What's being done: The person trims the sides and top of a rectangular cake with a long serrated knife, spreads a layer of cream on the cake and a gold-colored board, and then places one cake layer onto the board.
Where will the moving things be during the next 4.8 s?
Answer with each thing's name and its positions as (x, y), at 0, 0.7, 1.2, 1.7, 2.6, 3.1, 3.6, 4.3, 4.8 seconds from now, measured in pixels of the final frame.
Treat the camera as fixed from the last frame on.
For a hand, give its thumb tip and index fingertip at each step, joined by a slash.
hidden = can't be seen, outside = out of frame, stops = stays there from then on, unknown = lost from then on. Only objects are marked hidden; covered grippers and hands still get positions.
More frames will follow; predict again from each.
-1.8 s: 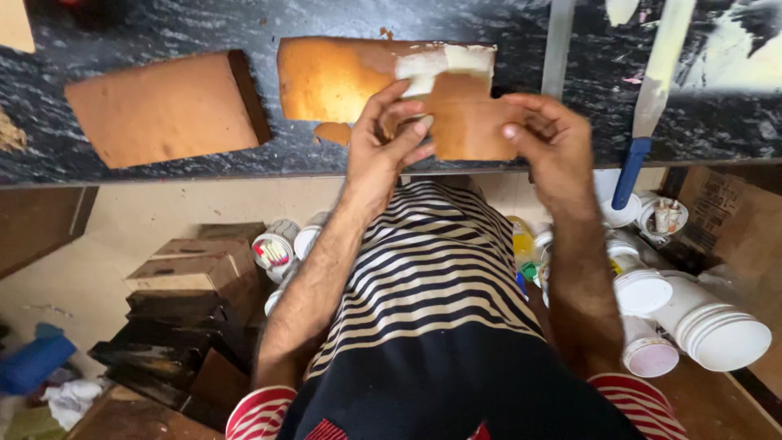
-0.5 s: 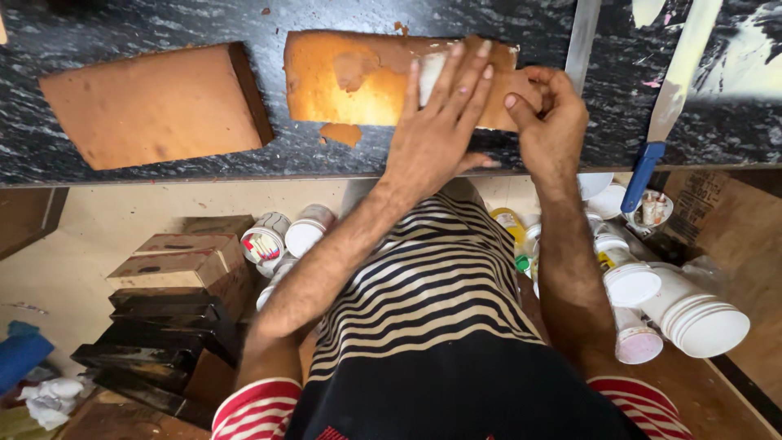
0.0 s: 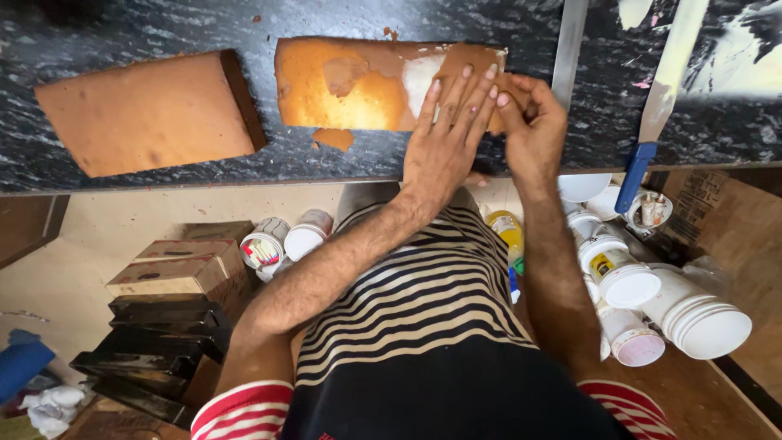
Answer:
thin brown cake slice: (472, 86) (458, 90) stops
left hand: (481, 183)/(494, 86) (410, 144)/(384, 94) (442, 176)/(422, 111) (445, 181)/(430, 109) (450, 165)/(431, 94) (460, 160)/(420, 80) (444, 164)/(428, 79) (450, 183)/(420, 91) (319, 97)/(293, 66)
right hand: (500, 98)/(507, 82) (502, 125)/(510, 114) (426, 96)/(429, 88) (430, 78)/(422, 69) (458, 55)/(452, 35) (435, 51)/(433, 43) (439, 99)/(433, 80) (512, 79)/(532, 44) (473, 107)/(497, 76)

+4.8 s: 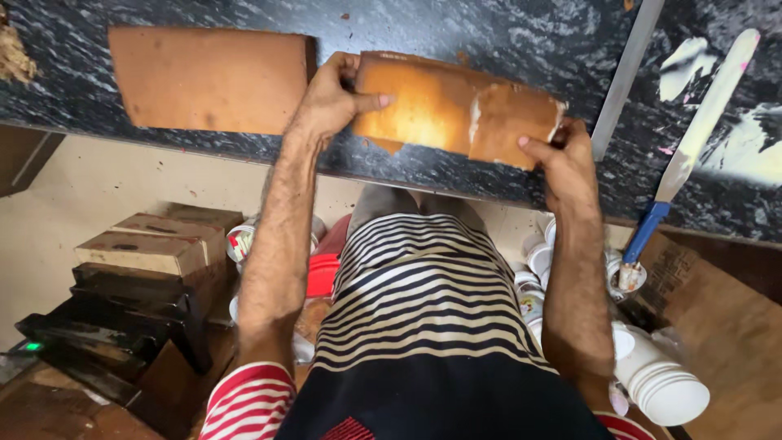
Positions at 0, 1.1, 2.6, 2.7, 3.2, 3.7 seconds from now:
golden-orange rectangular cake: (458, 110) (427, 66) (540, 63) (539, 68) (521, 89) (523, 72)
left hand: (389, 99)/(369, 67) (441, 62)/(380, 5) (496, 66)/(474, 30) (512, 88)/(493, 48) (496, 90)/(474, 45) (476, 82)/(462, 35)
right hand: (522, 140)/(545, 119) (489, 128)/(500, 87) (606, 71)/(620, 21) (589, 79)/(610, 30) (526, 133)/(570, 87) (506, 169)/(517, 144)

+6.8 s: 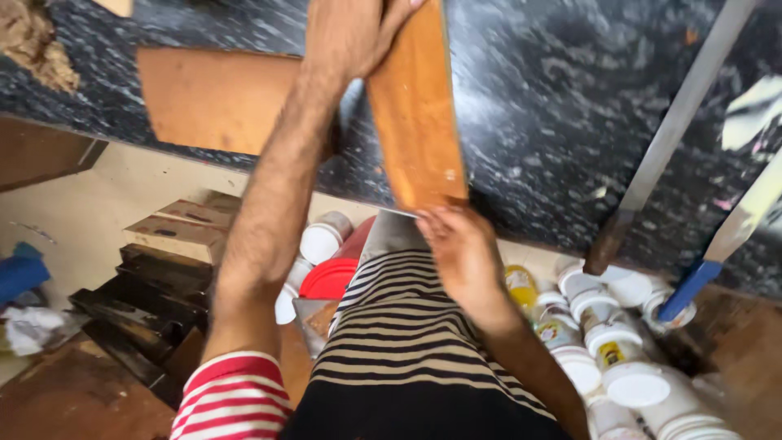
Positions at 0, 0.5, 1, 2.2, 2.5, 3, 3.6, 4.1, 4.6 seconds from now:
golden-orange rectangular cake: (415, 92) outside hidden hidden hidden outside stops
brown-topped rectangular cake: (232, 103) (232, 103) (259, 106) (406, 151) (405, 142) (381, 114) (387, 114) (445, 138) (192, 49)
small orange cake scrap: (404, 168) (404, 168) (483, 143) (550, 131) stops
right hand: (446, 212)/(444, 206) (484, 26)/(488, 19) (470, 165)/(465, 150) (457, 201)/(494, 158) (455, 200)/(487, 162) (420, 154)/(431, 126) (416, 136)/(443, 119) (432, 180)/(476, 168) (286, 147)/(326, 104)

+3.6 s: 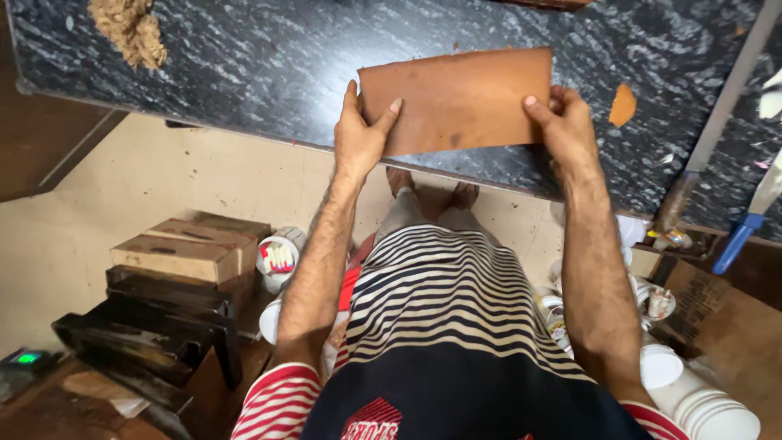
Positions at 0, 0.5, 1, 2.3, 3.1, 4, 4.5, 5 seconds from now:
brown-topped rectangular cake: (455, 101) (511, 117) (252, 36) stops
blue-handled spatula: (764, 202) (764, 202) (764, 202) outside outside outside (697, 233) (593, 169)
left hand: (399, 103)/(350, 79) (442, 98)/(390, 44) (222, 25)/outside (539, 171)/(542, 100) (522, 197)/(493, 169) (584, 170)/(577, 99) (473, 162)/(432, 100) (406, 154)/(393, 81)
right hand: (525, 101)/(541, 89) (538, 141)/(580, 127) (413, 108)/(466, 63) outside outside outside (681, 284)/(687, 241) (557, 209)/(574, 183)

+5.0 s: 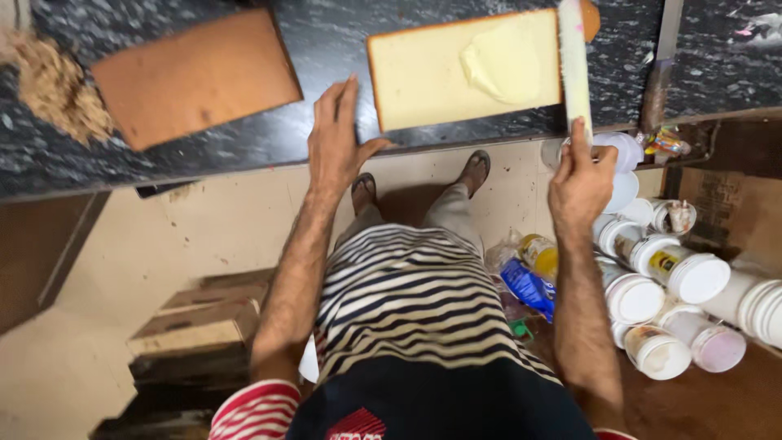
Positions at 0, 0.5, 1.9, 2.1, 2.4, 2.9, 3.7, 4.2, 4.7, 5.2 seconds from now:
brown-topped rectangular cake: (198, 79) (198, 79) (198, 79) (198, 79) (207, 97) (215, 112) (483, 47) (469, 52) (499, 68) (474, 77)
blue-handled spatula: (578, 104) (396, 157) (754, 21) (760, 6) (727, 38) stops
left hand: (387, 149)/(350, 79) (324, 170)/(292, 136) (336, 125)/(298, 105) (330, 39)/(298, 28) (218, 47)/(185, 57) (136, 103)/(101, 101) (406, 89)/(365, 69) (398, 88)/(345, 67) (452, 37)/(413, 26) (496, 67)/(454, 65)
right hand: (556, 155)/(564, 123) (423, 196)/(426, 168) (713, 81)/(745, 42) (701, 73)/(724, 33) outside (247, 65)/(260, 55) (565, 46)/(574, 17) (553, 53)/(563, 36) (555, 69)/(586, 30) (552, 100)/(540, 52)

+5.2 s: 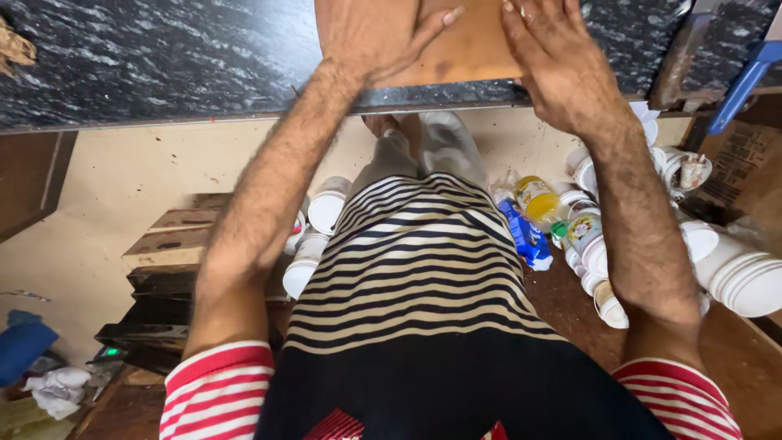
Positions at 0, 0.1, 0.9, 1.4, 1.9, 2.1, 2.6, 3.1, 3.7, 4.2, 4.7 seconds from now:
brown-topped rectangular cake: (434, 31) (434, 31) (436, 16) (267, 33) (232, 12) (232, 12) (223, 34) (235, 19) outside outside outside
blue-handled spatula: (760, 64) (760, 64) (760, 64) (760, 64) (760, 64) (760, 64) (760, 64) (760, 64) (760, 64) (760, 64) outside
left hand: (458, 19)/(412, 7) (478, 36)/(438, 3) (326, 98)/(246, 85) (224, 65)/(167, 58) (201, 88)/(160, 49) (207, 63)/(158, 43) (184, 43)/outside (221, 47)/outside (189, 17)/outside (321, 149)/(279, 45) (354, 126)/(313, 33)
right hand: (524, 69)/(511, 6) (516, 72)/(507, 12) (521, 27)/outside (392, 18)/outside (232, 76)/outside (282, 104)/(242, 23) (287, 64)/outside outside outside (520, 91)/(544, 56) (756, 71)/outside

